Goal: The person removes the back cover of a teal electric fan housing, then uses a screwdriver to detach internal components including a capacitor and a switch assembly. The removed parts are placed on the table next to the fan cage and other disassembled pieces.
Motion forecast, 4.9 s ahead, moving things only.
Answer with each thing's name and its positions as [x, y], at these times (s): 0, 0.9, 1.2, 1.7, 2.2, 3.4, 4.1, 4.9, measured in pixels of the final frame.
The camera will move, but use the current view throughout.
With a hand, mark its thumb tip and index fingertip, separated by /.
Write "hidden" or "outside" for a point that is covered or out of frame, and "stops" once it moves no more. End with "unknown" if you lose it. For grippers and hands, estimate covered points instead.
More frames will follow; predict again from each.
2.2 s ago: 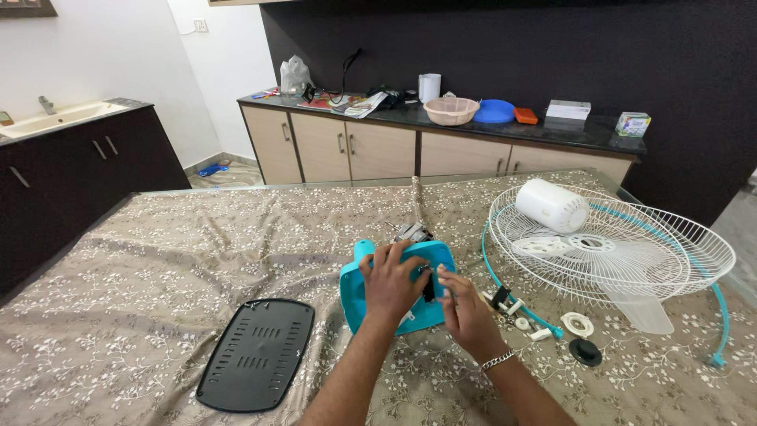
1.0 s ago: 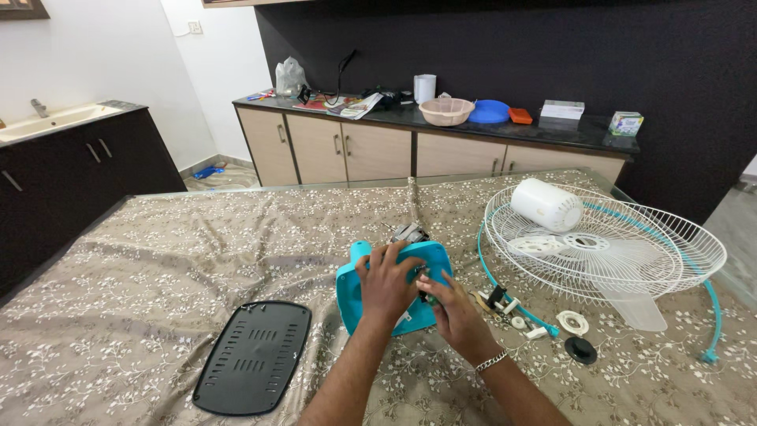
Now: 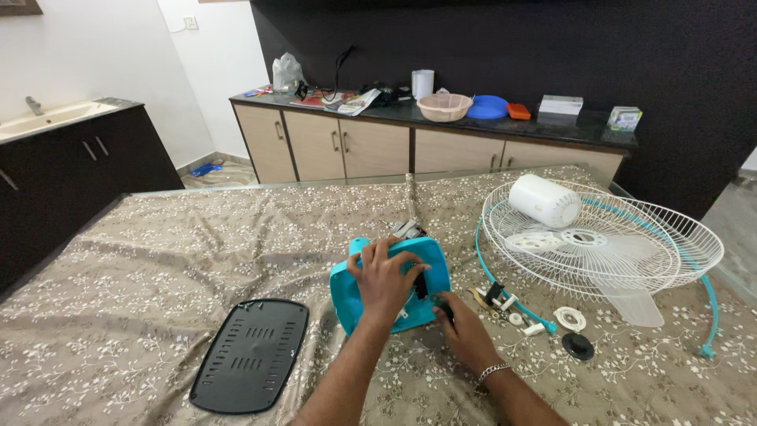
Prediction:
teal fan base housing: [389, 285] [393, 285] [393, 285] [393, 285] [397, 282] [392, 282] [389, 280] [385, 270]
green-handled screwdriver: [442, 306] [426, 317] [422, 321] [432, 315] [444, 301] [440, 307] [470, 297] [464, 306]
black push-button switch assembly: [420, 285] [420, 285] [420, 285] [420, 285] [420, 285] [430, 296] [456, 303] [453, 313]
small metal screw: hidden [303, 334] [298, 345] [282, 354] stops
left hand: [424, 265]/[414, 262] [301, 333]/[293, 331] [294, 346]/[283, 348] [295, 317]/[286, 315] [360, 294]/[344, 283] [364, 304]/[345, 295] [400, 332]/[397, 311] [388, 321]/[391, 302]
right hand: [435, 309]/[439, 296] [425, 325]/[423, 306] [423, 330]/[419, 313] [426, 322]/[433, 315] [424, 298]/[443, 280] [420, 312]/[438, 291] [471, 304]/[466, 284] [461, 314]/[471, 307]

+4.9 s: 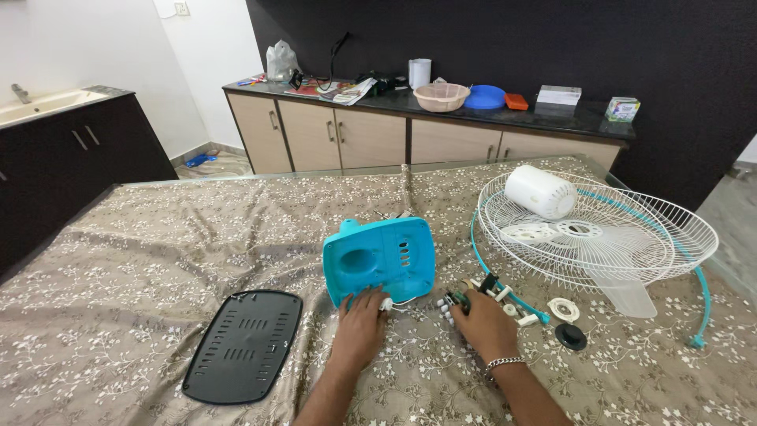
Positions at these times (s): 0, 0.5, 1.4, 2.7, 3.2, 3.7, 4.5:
black push-button switch assembly: [448, 306] [455, 308] [482, 304] stops
white capacitor with wires: [386, 303] [388, 303] [415, 303] [404, 313] [398, 308] [403, 313] [396, 313]
left hand: [383, 314]/[386, 296] [388, 314]/[389, 296] [422, 309]/[417, 293] [422, 310]/[421, 302] [416, 303]/[416, 298] [422, 310]/[423, 303] [408, 314]/[408, 306]
right hand: [456, 308]/[467, 300] [449, 315]/[466, 291] [447, 314]/[444, 288] [433, 317]/[434, 308] [441, 311]/[445, 304] [437, 318]/[440, 307] [458, 302]/[461, 294]

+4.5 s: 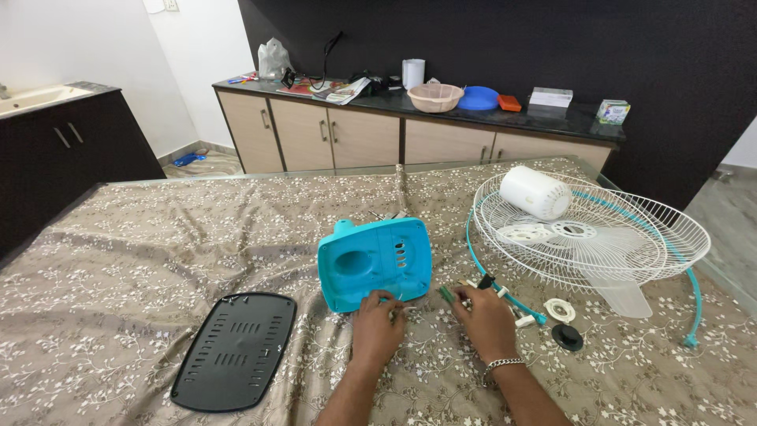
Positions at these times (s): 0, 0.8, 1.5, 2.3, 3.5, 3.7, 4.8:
left hand: [403, 313]/[403, 306] [411, 318]/[415, 309] [420, 325]/[420, 322] [418, 323]/[420, 319] [418, 323]/[420, 319] [416, 323]/[420, 318] [411, 314]/[407, 303]
right hand: [454, 301]/[457, 293] [445, 305]/[450, 286] [443, 295]/[448, 292] [432, 310]/[437, 310] [437, 306]/[442, 308] [431, 310]/[439, 307] [437, 302]/[440, 297]

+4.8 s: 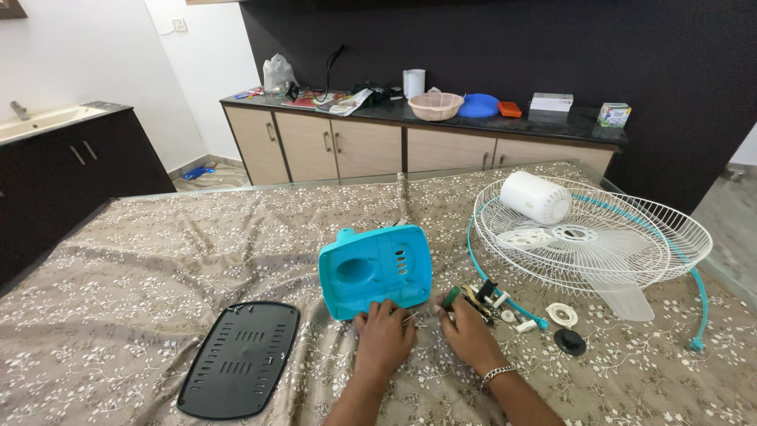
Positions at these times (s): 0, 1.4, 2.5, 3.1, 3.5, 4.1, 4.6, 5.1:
left hand: [412, 321]/[407, 310] [412, 317]/[412, 311] [421, 334]/[418, 331] stops
right hand: [437, 309]/[440, 305] [431, 323]/[438, 306] [436, 311]/[433, 312] [430, 317]/[437, 315] stops

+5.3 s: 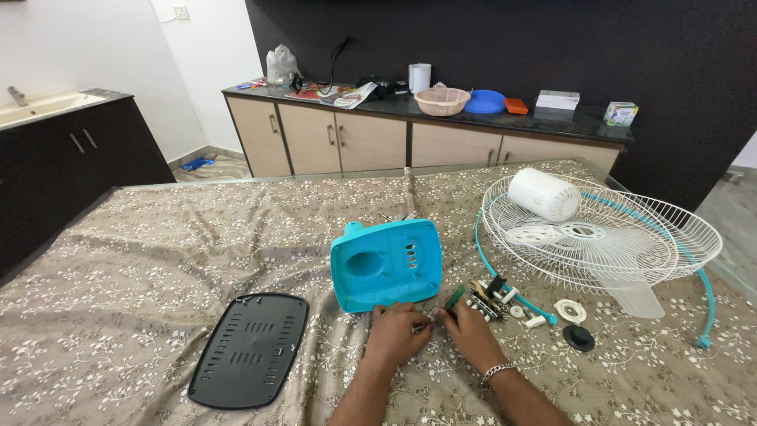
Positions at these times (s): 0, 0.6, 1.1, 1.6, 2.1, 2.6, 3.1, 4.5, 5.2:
white capacitor with wires: hidden hidden hidden [393, 306] [428, 332] [433, 329] [437, 335] [451, 347] hidden
left hand: [430, 330]/[426, 327] [430, 329]/[426, 326] [430, 327]/[427, 324] [410, 299]/[409, 292] [422, 310]/[420, 308] [420, 307]/[420, 306] [420, 308]/[425, 302] [420, 312]/[421, 309] [421, 314]/[422, 319]
right hand: [438, 310]/[447, 311] [440, 311]/[450, 310] [445, 308]/[450, 292] [448, 314]/[452, 294] [432, 314]/[432, 306] [431, 310]/[427, 301] [432, 318]/[423, 306] [431, 312]/[425, 314] [437, 323]/[434, 311]

